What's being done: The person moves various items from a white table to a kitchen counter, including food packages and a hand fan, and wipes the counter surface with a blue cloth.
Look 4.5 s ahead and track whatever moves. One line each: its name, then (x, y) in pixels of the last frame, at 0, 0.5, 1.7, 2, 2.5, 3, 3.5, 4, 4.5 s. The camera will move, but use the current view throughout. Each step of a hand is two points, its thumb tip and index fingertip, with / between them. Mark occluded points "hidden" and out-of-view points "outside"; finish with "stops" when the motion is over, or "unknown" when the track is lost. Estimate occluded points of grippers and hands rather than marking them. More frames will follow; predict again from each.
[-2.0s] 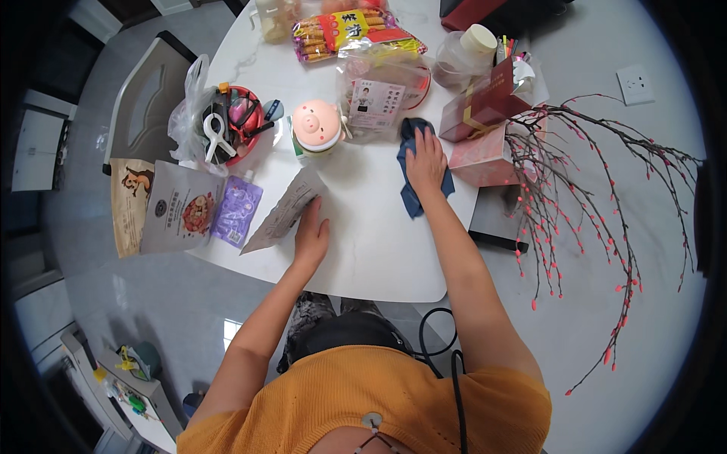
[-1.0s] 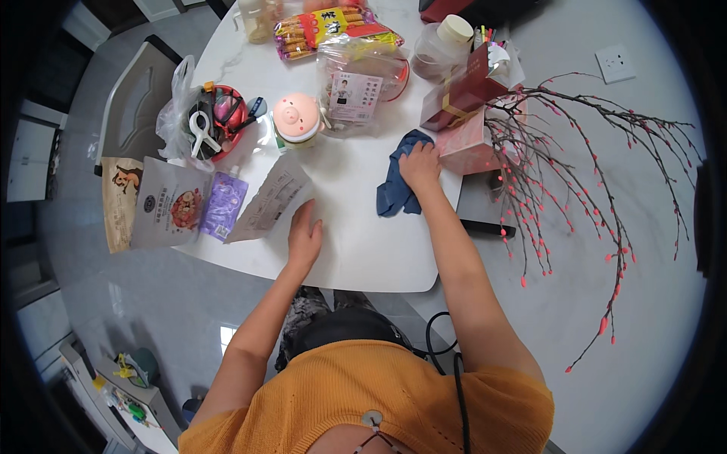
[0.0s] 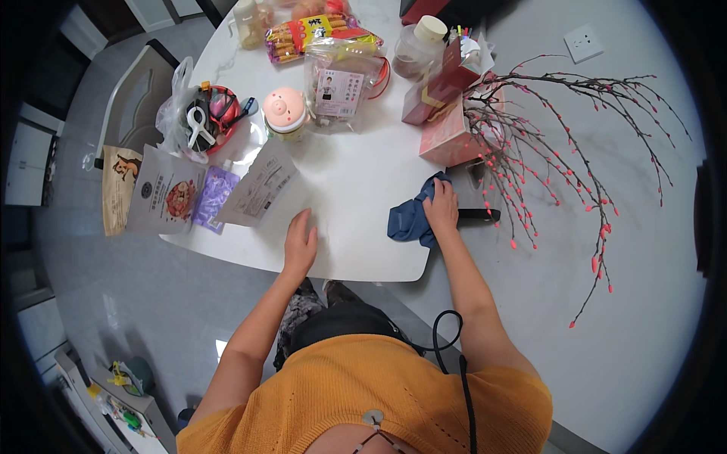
blue cloth: (417, 215) (392, 169) (398, 140) (386, 168) (386, 138) (380, 159) (391, 212) (394, 158) (389, 181)
left hand: (312, 230)/(308, 210) (304, 229)/(300, 210) (300, 217)/(298, 197) (300, 217)/(298, 197) (298, 216)/(296, 197) (298, 221)/(297, 202) stops
right hand: (429, 197)/(437, 179) (393, 165)/(399, 147) (405, 126)/(413, 120) (394, 159)/(398, 145) (378, 132)/(376, 112) (378, 172)/(369, 148) (396, 219)/(384, 197) (395, 147)/(399, 125) (375, 183)/(367, 163)

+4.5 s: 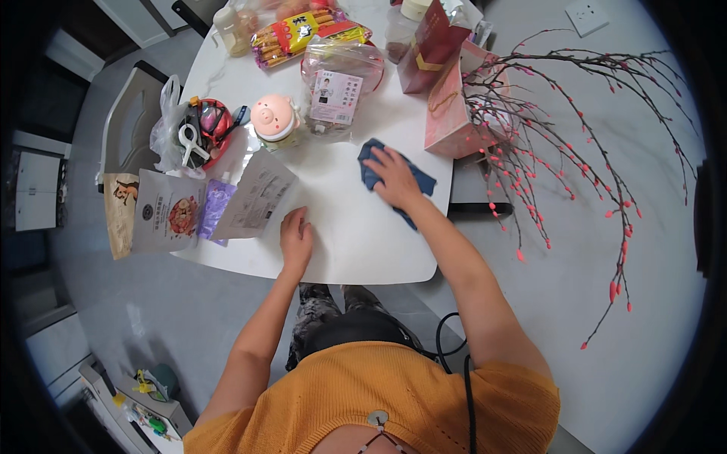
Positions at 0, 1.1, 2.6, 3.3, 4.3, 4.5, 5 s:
blue cloth: (393, 178) (431, 201) (439, 260) (337, 206) (319, 266) (394, 246) (436, 262)
left hand: (305, 226)/(303, 209) (296, 229)/(291, 212) (288, 249)/(289, 233) (282, 241)/(282, 226) (266, 243)/(265, 231) (257, 243)/(251, 233) (236, 224)/(216, 212)
right hand: (379, 181)/(368, 161) (427, 205)/(442, 178) (444, 261)/(453, 241) (343, 217)/(330, 202) (337, 282)/(316, 276) (402, 266)/(391, 250) (442, 244)/(455, 229)

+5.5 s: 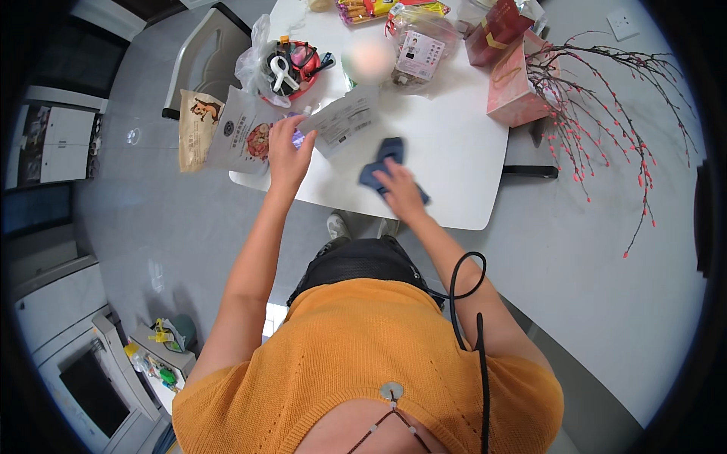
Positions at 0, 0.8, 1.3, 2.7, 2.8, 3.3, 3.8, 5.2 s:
blue cloth: (389, 170) (453, 211) (460, 195) (425, 134) (383, 145) (462, 172) (456, 185) (405, 187)
white food pouch: (343, 118) (395, 133) (394, 166) (399, 163) (400, 163) (414, 156) (408, 167) (382, 167)
left hand: (312, 135)/(302, 119) (381, 139)/(381, 134) (357, 172)/(355, 181) (364, 173)/(369, 179) (367, 172)/(369, 179) (386, 167)/(388, 163) (362, 153)/(365, 138) (378, 174)/(374, 152)
right hand: (390, 194)/(379, 174) (459, 215)/(464, 197) (468, 193)/(478, 178) (427, 147)/(425, 130) (392, 165)/(381, 148) (470, 160)/(473, 148) (464, 177)/(467, 164) (406, 187)/(404, 171)

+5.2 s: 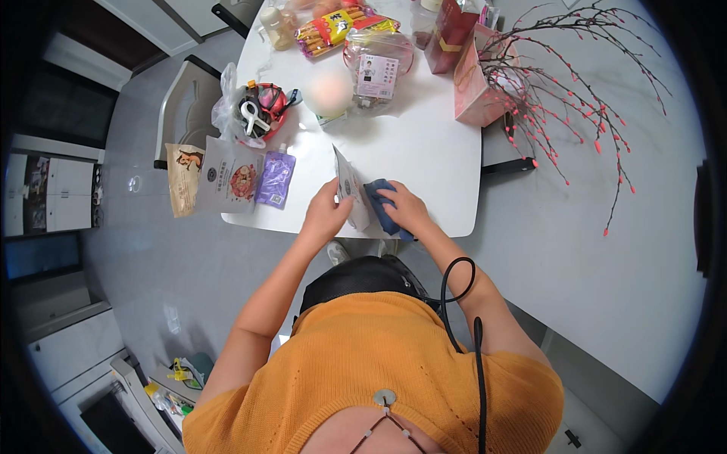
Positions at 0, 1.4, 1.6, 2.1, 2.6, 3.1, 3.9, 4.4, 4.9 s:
blue cloth: (385, 205) (451, 187) (459, 184) (462, 170) (414, 185) (377, 202) (415, 207) (368, 176) (414, 181)
white food pouch: (351, 191) (475, 137) (478, 131) (473, 118) stops
white food pouch: (231, 177) (231, 177) (231, 177) (231, 177) (231, 177) (231, 178) (368, 185) (376, 197) (369, 197)
left hand: (351, 197)/(346, 178) (374, 189)/(374, 172) (389, 183)/(389, 166) (365, 190)/(363, 177) (284, 194)/(279, 184) (218, 178)/(212, 174) (337, 184)/(341, 186) (339, 193)/(340, 197) (330, 196)/(333, 201)
right hand: (386, 205)/(382, 190) (455, 169)/(456, 147) (461, 166)/(462, 143) (461, 153)/(463, 132) (413, 171)/(414, 154) (373, 188)/(373, 173) (420, 193)/(423, 181) (370, 195)/(370, 171) (415, 174)/(410, 158)

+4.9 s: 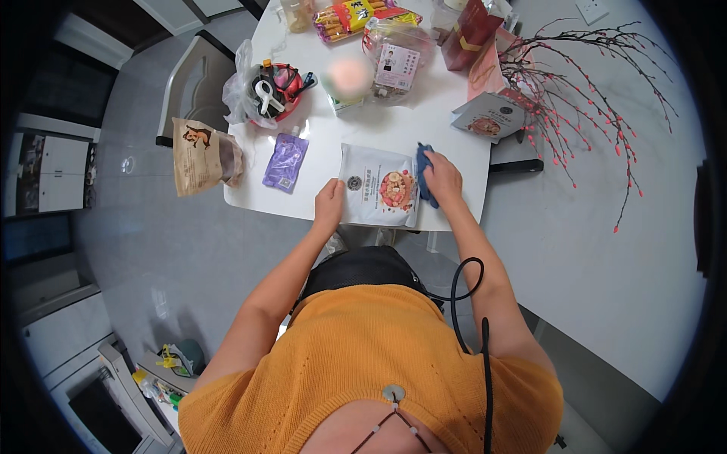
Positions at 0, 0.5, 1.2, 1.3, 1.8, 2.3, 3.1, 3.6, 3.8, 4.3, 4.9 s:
blue cloth: (426, 174) (417, 169) (437, 216) (438, 215) (430, 182) (410, 217) (418, 195) (378, 186) (406, 186) (388, 159) (431, 167)
white food pouch: (381, 186) (383, 187) (381, 183) (380, 183) (380, 183) (388, 177) (369, 172) (353, 172) (357, 175) (355, 177) (327, 165)
left hand: (342, 183)/(344, 188) (346, 182)/(348, 187) (342, 179)/(347, 187) (340, 181)/(345, 188) (342, 179)/(347, 186) (361, 174)/(362, 175) (336, 169)/(334, 149) (329, 184)/(334, 178) (328, 186)/(330, 173) (328, 188)/(325, 172) (316, 173)/(319, 159)
right hand: (427, 167)/(424, 151) (417, 169)/(414, 153) (434, 222)/(434, 201) (441, 211)/(444, 191) (434, 181)/(431, 164) (419, 218)/(410, 206) (428, 192)/(425, 178) (377, 206)/(367, 184) (409, 180)/(405, 163) (396, 162)/(388, 144) (439, 178)/(436, 155)

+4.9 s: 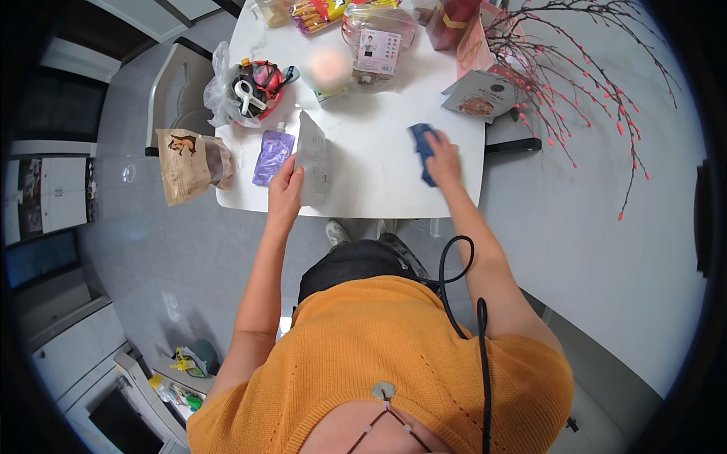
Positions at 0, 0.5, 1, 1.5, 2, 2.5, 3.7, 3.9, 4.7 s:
blue cloth: (424, 151) (473, 219) (468, 187) (461, 178) (468, 188) (485, 195) (483, 171) (480, 171) (447, 179)
white food pouch: (312, 160) (384, 159) (482, 137) (482, 129) (462, 119) (464, 132) (469, 113) (475, 111) (476, 115)
left hand: (300, 169)/(303, 155) (372, 159)/(373, 149) (474, 125)/(473, 119) (444, 122)/(443, 96) (467, 140)/(460, 138) (503, 141)/(497, 150) (445, 123)/(441, 115) (452, 101)/(446, 87) (462, 109)/(463, 107)
right hand: (432, 162)/(427, 138) (476, 226)/(473, 208) (473, 195)/(471, 174) (463, 176)/(461, 155) (469, 183)/(468, 164) (488, 190)/(497, 175) (479, 157)/(478, 140) (478, 161)/(476, 146) (477, 121)/(482, 104)

